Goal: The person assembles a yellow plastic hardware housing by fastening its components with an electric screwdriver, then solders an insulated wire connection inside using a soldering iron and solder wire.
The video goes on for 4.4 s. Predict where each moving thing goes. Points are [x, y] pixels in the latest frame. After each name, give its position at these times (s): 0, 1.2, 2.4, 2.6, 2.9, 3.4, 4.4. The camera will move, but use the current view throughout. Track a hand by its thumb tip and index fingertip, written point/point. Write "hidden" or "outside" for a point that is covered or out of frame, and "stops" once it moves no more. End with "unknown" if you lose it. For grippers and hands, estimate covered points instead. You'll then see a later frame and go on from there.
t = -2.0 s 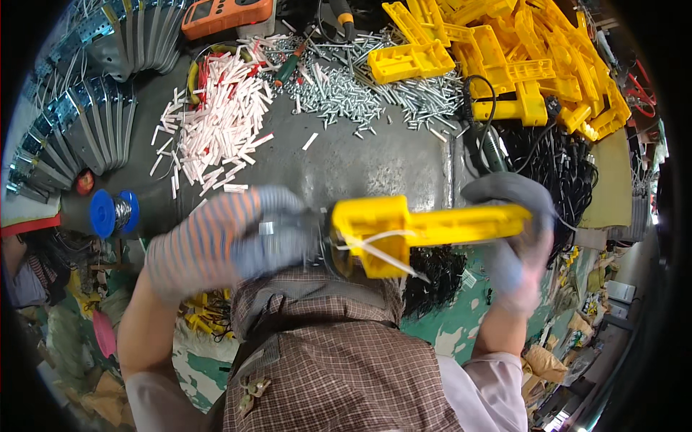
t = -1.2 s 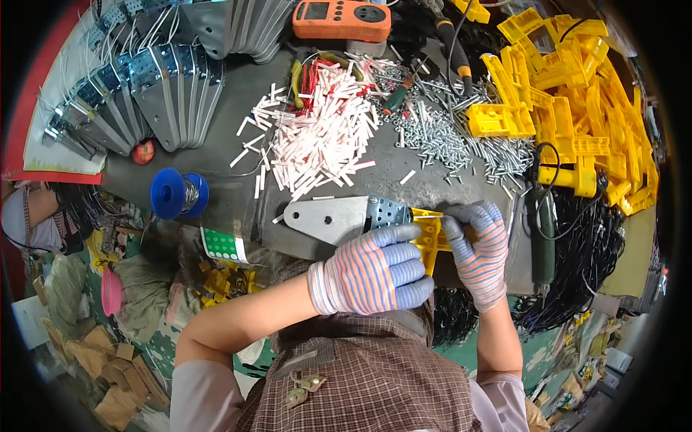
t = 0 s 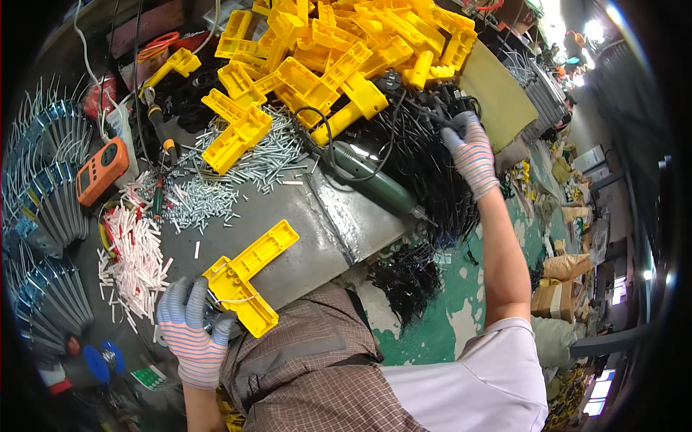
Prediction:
black power cord with plug: [441, 117] [398, 227] [295, 232] [294, 223] [289, 233] [295, 228] [294, 224]
left hand: [235, 317]/[196, 282] [274, 330]/[280, 270] [210, 285]/[218, 272] [225, 289]/[227, 280] [239, 303]/[233, 294] [222, 297]/[220, 282] [231, 320]/[212, 318]
right hand: [444, 131]/[450, 124] [400, 155]/[374, 125] [253, 293]/[249, 299] [262, 264]/[254, 264] [257, 288]/[254, 287] [271, 289]/[268, 282] [270, 296]/[279, 298]

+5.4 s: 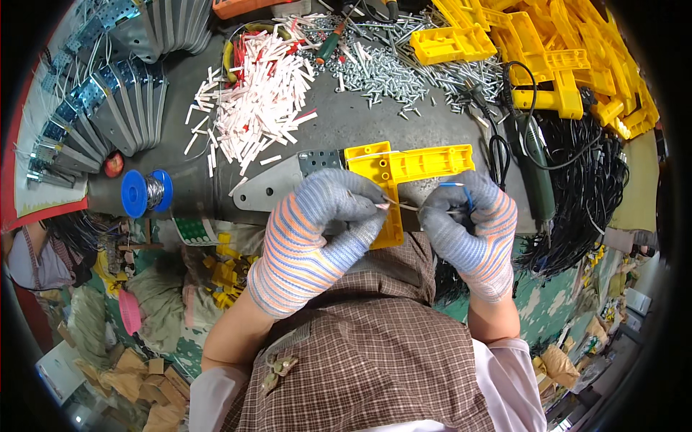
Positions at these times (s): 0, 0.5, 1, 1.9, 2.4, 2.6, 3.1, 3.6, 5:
white insulating sleeve: [382, 205] [375, 202] [391, 217] [423, 228] hidden hidden hidden hidden hidden
white insulating sleeve: hidden hidden hidden hidden [332, 192] [369, 207] [371, 206] [360, 204] [364, 208]
left hand: [373, 227]/[369, 216] [370, 224]/[362, 211] [378, 231]/[377, 221] [275, 150]/[269, 134] [330, 212]/[311, 194] [364, 227]/[349, 216] [368, 226]/[355, 214] [354, 225]/[346, 216] [357, 229]/[346, 215]
right hand: [424, 214]/[432, 213] [425, 218]/[433, 214] [413, 226]/[412, 222] [441, 214]/[442, 195] [418, 217]/[425, 198] [416, 225]/[421, 206] [408, 227]/[417, 212] [402, 238]/[409, 220] [411, 227]/[411, 220]

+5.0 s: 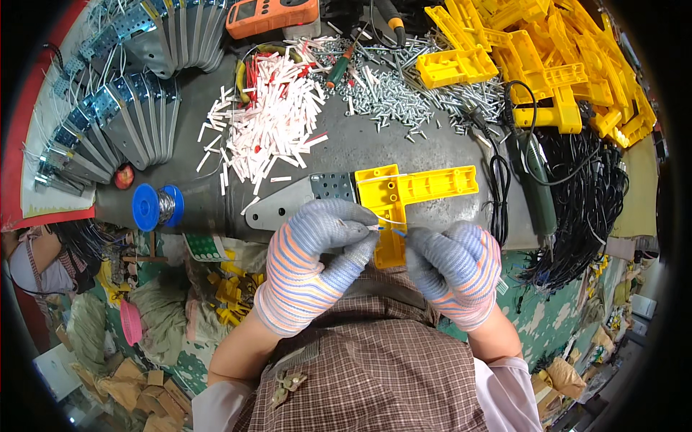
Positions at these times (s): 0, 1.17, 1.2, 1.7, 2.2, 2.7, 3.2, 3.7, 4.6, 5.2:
white insulating sleeve: [373, 228] [428, 205] [424, 208] [403, 222] hidden hidden hidden hidden hidden hidden
left hand: [367, 249]/[357, 234] [379, 257]/[369, 192] [375, 259]/[356, 190] [359, 196]/[353, 189] [244, 271]/[240, 251] [307, 121]/[305, 110] [344, 93]/[358, 76] [357, 95]/[359, 91] [346, 98]/[351, 94] [378, 189]/[378, 170]
right hand: [418, 246]/[418, 239] [436, 230]/[442, 207] [437, 228]/[442, 209] [402, 244]/[402, 229] [421, 255]/[414, 249] [435, 250]/[432, 236] [434, 243]/[432, 228] [435, 243]/[432, 233] [432, 244]/[427, 233] [432, 211]/[423, 186]

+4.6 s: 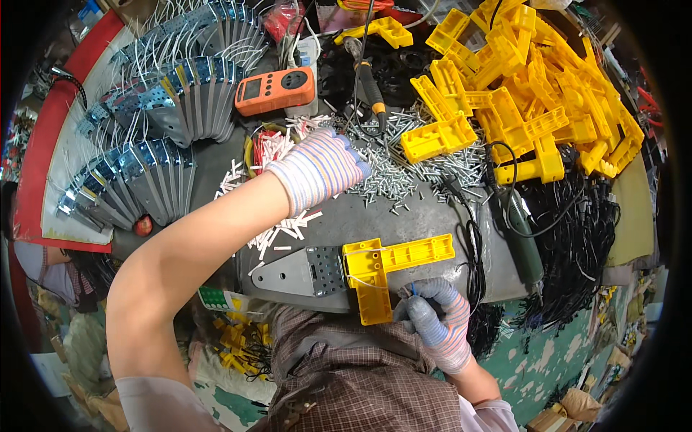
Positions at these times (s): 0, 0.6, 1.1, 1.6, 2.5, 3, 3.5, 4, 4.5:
black power cord with plug: [472, 251] [472, 249] [469, 247] [467, 257] [476, 245] [464, 242] [460, 230] [466, 243] [464, 238]
small indicator light with red leads: hidden [404, 237] [405, 269] [395, 273] [404, 295] [387, 292] [370, 290] stops
left hand: [341, 175]/[346, 170] [360, 262]/[361, 246] [374, 281]/[372, 267] [381, 292]/[368, 281] [367, 271]/[366, 248] [363, 253]/[366, 247] [369, 260]/[370, 250] [372, 265]/[373, 253] [368, 261]/[363, 254]
right hand: [410, 305]/[406, 295] [407, 279]/[401, 257] [409, 273]/[406, 277] [402, 303]/[407, 295] [424, 284]/[421, 279] [383, 255]/[382, 251] [401, 249]/[402, 244] [397, 262]/[397, 248] [407, 258]/[403, 254]

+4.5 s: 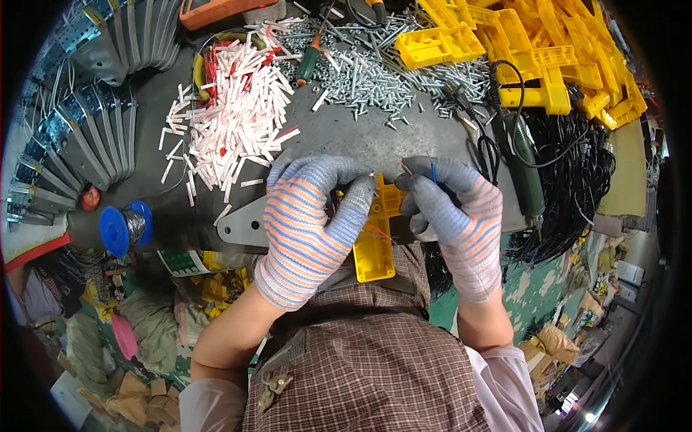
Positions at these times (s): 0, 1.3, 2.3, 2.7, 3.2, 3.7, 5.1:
black power cord with plug: [487, 160] [481, 162] [477, 160] [469, 128] [483, 169] [485, 175] [482, 170]
left hand: [366, 188]/[358, 180] [367, 194]/[366, 180] [373, 200]/[368, 184] [376, 185]/[372, 175] [366, 159]/[367, 148] [375, 227]/[382, 193] [371, 231]/[365, 212]
right hand: [417, 183]/[408, 178] [400, 206]/[398, 181] [408, 204]/[404, 169] [437, 160]/[432, 151] [407, 234]/[414, 207] [400, 218]/[409, 206] [413, 226]/[416, 215]

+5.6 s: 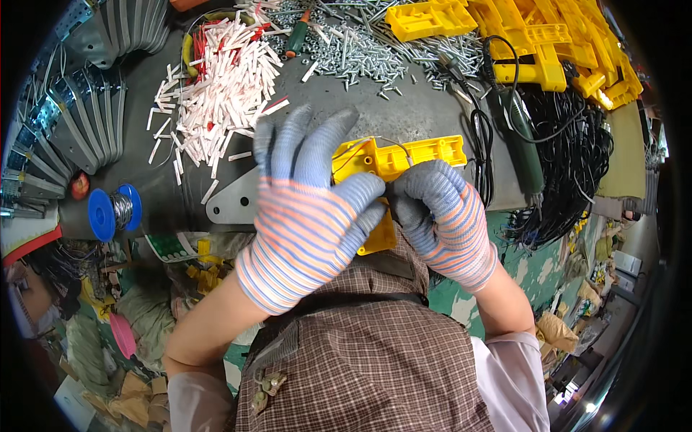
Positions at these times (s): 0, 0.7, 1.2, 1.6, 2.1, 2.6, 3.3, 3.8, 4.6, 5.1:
yellow plastic housing with grey metal plate: [359, 164] [359, 164] [359, 164] [359, 164] [359, 164] [359, 164] [373, 164] [366, 169] [358, 165] [364, 178]
black power cord with plug: [480, 143] [481, 142] [480, 140] [480, 143] [481, 139] [482, 135] [486, 143] [502, 144] [483, 122] [478, 122]
white insulating sleeve: hidden hidden hidden hidden hidden hidden [415, 213] [425, 163] [432, 138] hidden
white insulating sleeve: hidden hidden hidden hidden hidden hidden [424, 216] [436, 173] [434, 144] [433, 159]
left hand: [367, 204]/[367, 180] [374, 202]/[370, 183] [372, 201]/[373, 177] [370, 201]/[371, 185] [374, 199]/[372, 185] [376, 205]/[378, 186] [382, 201]/[381, 185] [367, 200]/[372, 193] [372, 200]/[349, 171] [202, 28]/[189, 23]
right hand: [397, 208]/[392, 188] [398, 192]/[398, 178] [391, 199]/[392, 188] [393, 202]/[395, 190] [399, 205]/[396, 193] [400, 204]/[395, 176] [442, 247]/[458, 221] [486, 180]/[492, 168] [462, 176]/[477, 147] [494, 79]/[498, 50]

